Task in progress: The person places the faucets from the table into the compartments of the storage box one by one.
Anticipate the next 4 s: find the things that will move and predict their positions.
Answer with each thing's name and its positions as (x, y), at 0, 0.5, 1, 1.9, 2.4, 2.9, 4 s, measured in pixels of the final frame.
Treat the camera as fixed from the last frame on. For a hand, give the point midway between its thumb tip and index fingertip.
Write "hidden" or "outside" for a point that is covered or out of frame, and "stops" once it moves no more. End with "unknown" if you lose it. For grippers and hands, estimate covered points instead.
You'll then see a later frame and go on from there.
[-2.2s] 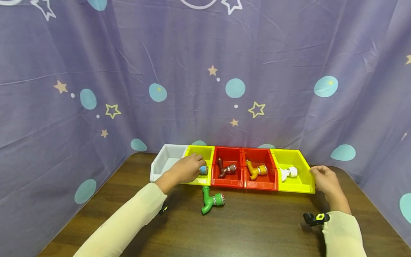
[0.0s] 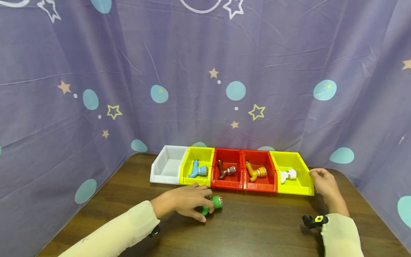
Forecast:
green plastic faucet: (211, 203) (204, 195) (188, 174) (170, 161) (170, 162) (171, 163) (171, 165)
left hand: (203, 218) (197, 208) (180, 187) (163, 172) (163, 172) (165, 173) (167, 175)

